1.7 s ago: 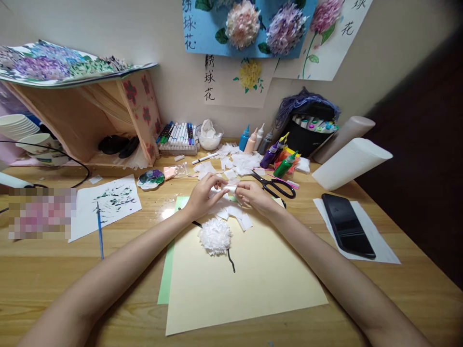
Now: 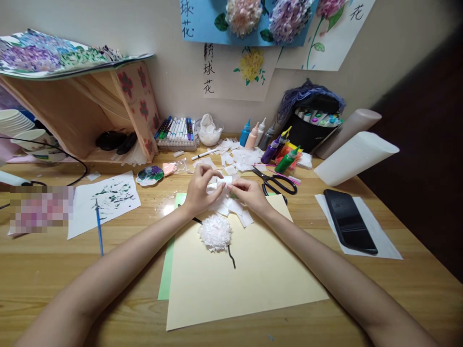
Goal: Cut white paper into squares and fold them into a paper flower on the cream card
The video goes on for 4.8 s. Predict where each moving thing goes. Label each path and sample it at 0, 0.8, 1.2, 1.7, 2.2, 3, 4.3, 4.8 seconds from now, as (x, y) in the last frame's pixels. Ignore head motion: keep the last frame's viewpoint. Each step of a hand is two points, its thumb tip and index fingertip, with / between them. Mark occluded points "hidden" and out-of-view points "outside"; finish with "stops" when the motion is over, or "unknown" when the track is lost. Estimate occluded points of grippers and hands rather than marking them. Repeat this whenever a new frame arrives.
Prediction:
white tissue paper square: (226, 181) (226, 190) (226, 189) (227, 190) (226, 186) (226, 186) (229, 189) (228, 190)
left hand: (224, 183)/(222, 177) (224, 188)/(221, 190) (224, 189)/(221, 191) (227, 190)/(226, 187) (222, 183)/(222, 184) (225, 186)/(226, 185) (227, 188)/(225, 187) (225, 188)/(220, 190)
right hand: (227, 186)/(227, 190) (227, 191)/(224, 197) (227, 191)/(224, 197) (228, 189)/(225, 194) (229, 188)/(226, 192) (228, 184)/(235, 195) (232, 181)/(231, 197) (229, 186)/(230, 199)

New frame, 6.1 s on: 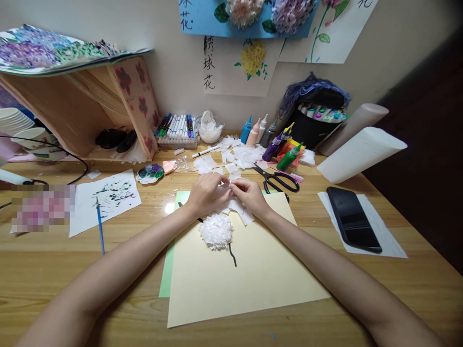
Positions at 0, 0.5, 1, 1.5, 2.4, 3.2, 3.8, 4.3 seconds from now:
white tissue paper square: (230, 186) (229, 186) (229, 186) (226, 181) (228, 186) (227, 186) (227, 184) (232, 170)
left hand: (230, 190)/(227, 184) (227, 186)/(226, 185) (229, 187)/(226, 182) (219, 177)/(218, 178) (228, 185)/(228, 183) (225, 185)/(224, 187) (224, 181)/(225, 182) (202, 165)/(203, 162)
right hand: (230, 185)/(226, 188) (230, 185)/(227, 189) (230, 185)/(226, 188) (230, 185)/(228, 189) (229, 184)/(226, 189) (228, 188)/(224, 191) (230, 185)/(226, 186) (236, 176)/(233, 177)

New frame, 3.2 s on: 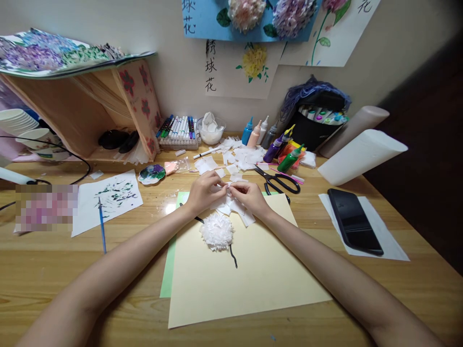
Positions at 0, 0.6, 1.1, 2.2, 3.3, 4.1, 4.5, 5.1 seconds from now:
white tissue paper square: (228, 187) (228, 185) (233, 171) (230, 189) (232, 182) (229, 186) stops
left hand: (226, 186)/(225, 188) (225, 182)/(226, 184) (203, 166)/(204, 163) (226, 185)/(222, 184) (226, 183)/(224, 181) (225, 186)/(223, 189) (225, 186)/(223, 189) (226, 185)/(226, 186)
right hand: (229, 189)/(226, 192) (231, 186)/(227, 187) (237, 178)/(234, 178) (234, 186)/(233, 186) (237, 180)/(236, 186) (230, 186)/(227, 190) stops

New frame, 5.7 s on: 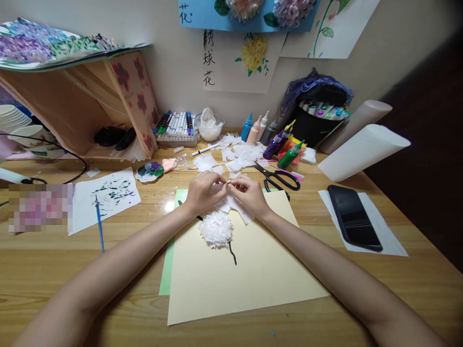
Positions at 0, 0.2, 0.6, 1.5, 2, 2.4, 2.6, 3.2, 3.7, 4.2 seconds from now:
white tissue paper square: (227, 183) (227, 183) (232, 174) (227, 182) (227, 182) (227, 181) (228, 182) (227, 182) (227, 179) (228, 178)
thin white tissue layer: hidden hidden hidden hidden hidden hidden hidden hidden (219, 175) (202, 169)
left hand: (226, 185)/(224, 184) (224, 184)/(223, 184) (217, 172)/(216, 174) (224, 182)/(223, 184) (223, 182)/(222, 185) (222, 181)/(221, 183) (225, 183)/(225, 183) (225, 184)/(225, 185) (217, 176)/(216, 178) (206, 168)/(206, 166)
right hand: (229, 186)/(226, 186) (230, 185)/(227, 186) (238, 178)/(238, 182) (230, 182)/(226, 184) (229, 184)/(227, 185) (231, 183)/(230, 186) (230, 184)/(228, 186) (229, 185)/(227, 187) (232, 182)/(232, 185) (233, 180)/(232, 183)

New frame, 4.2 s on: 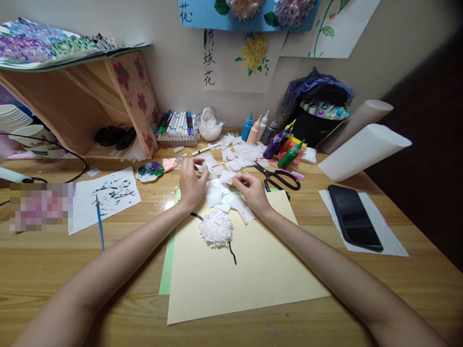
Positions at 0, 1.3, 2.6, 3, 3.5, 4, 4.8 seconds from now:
white tissue paper square: hidden hidden hidden hidden (225, 188) (226, 188) (229, 173)
left hand: (206, 168)/(206, 165) (223, 182)/(221, 186) (223, 182)/(223, 183) (208, 167)/(209, 171) (203, 165)/(204, 159) (209, 167)/(211, 167) (225, 178)/(224, 188)

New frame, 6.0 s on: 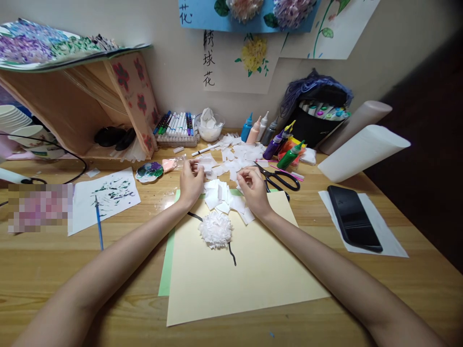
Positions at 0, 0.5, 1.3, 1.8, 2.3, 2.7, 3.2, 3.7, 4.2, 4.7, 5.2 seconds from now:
white tissue paper square: (234, 173) (227, 180) (228, 177) (235, 179) (227, 180) (227, 180) (229, 183) stops
left hand: (204, 166)/(202, 161) (226, 179)/(228, 179) (228, 179)/(227, 171) (214, 168)/(214, 174) (223, 177)/(222, 181) (223, 181)/(229, 180) (226, 185)/(231, 182) (227, 186)/(225, 184) (225, 185)/(224, 186) stops
right hand: (239, 176)/(238, 177) (231, 182)/(230, 183) (232, 180)/(230, 182) (240, 174)/(240, 176) (232, 181)/(227, 185) (232, 181)/(226, 187) (233, 179)/(235, 192) (232, 182)/(235, 195) (229, 188)/(232, 195) stops

